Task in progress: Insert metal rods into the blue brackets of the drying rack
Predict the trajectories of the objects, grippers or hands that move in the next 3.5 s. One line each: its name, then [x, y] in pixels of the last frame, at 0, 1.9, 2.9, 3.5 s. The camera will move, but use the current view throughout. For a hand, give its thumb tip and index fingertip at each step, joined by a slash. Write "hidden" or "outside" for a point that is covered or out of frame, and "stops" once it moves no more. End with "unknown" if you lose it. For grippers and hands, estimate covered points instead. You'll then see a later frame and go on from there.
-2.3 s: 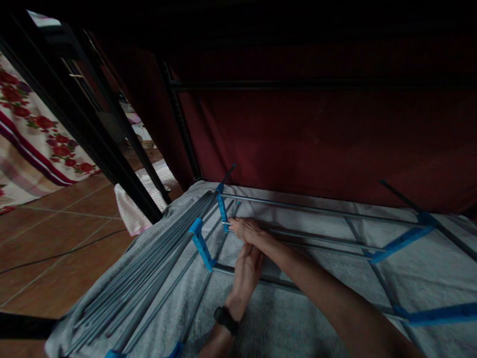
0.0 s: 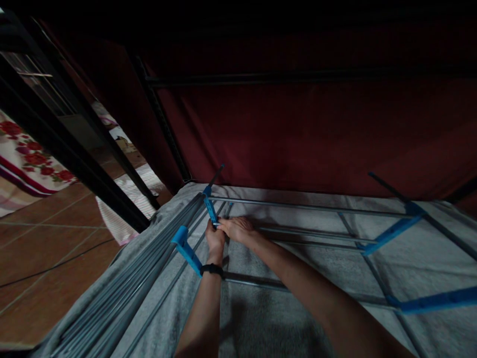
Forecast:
drying rack frame with blue brackets: hidden [284, 282] [291, 291] [295, 294]
thin gray metal rod: [287, 238] [280, 233] [296, 242] [296, 242]
right hand: [217, 227]/[218, 225] [221, 229]/[220, 228] [228, 230]/[225, 229] [227, 233]/[227, 232]

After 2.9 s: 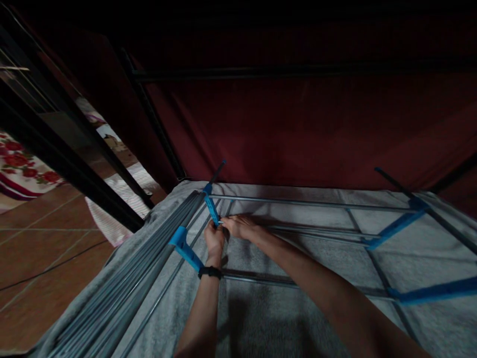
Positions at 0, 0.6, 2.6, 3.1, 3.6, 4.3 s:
right hand: [224, 227]/[221, 226] [223, 229]/[223, 228] [257, 236]/[249, 233] stops

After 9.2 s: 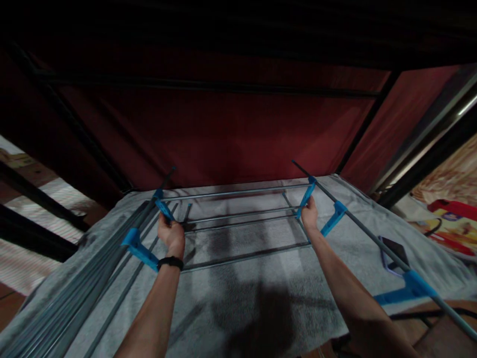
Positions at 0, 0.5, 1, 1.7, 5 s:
left hand: [175, 220]/[166, 208] [176, 224]/[167, 211] [187, 243]/[178, 231] [206, 306]/[213, 287] unknown

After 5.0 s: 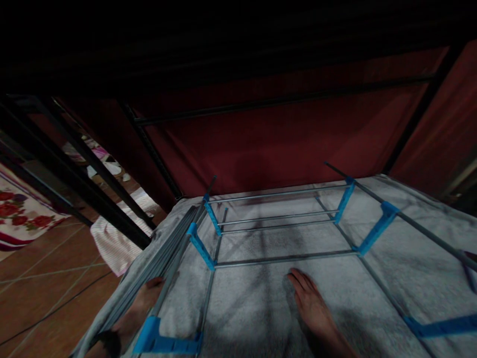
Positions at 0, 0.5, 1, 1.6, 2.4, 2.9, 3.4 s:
thin gray metal rod: hidden hidden [223, 222] [270, 227] [276, 243] stops
right hand: [300, 294]/[287, 278] [300, 292]/[286, 276] [296, 289]/[286, 274] [299, 290]/[288, 275] [302, 293]/[289, 276] [319, 262]/[311, 249] [337, 219]/[344, 208]

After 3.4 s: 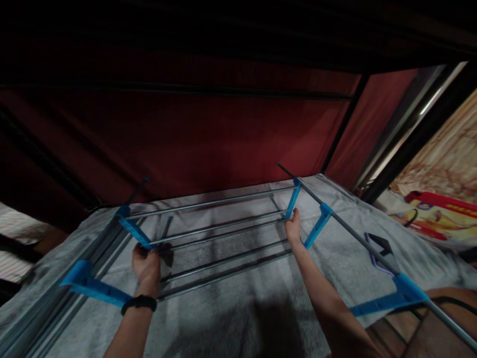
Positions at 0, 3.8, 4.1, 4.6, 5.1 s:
thin gray metal rod: [227, 260] [227, 260] [222, 262] [226, 258] [240, 239]
left hand: [162, 249]/[159, 244] [170, 262]/[158, 250] [185, 285]/[188, 268] [176, 298]/[180, 280] [163, 265]/[154, 258]
right hand: [287, 220]/[293, 208] [288, 232]/[286, 222] [266, 255]/[259, 252] [259, 250]/[254, 249] [268, 240]/[267, 238]

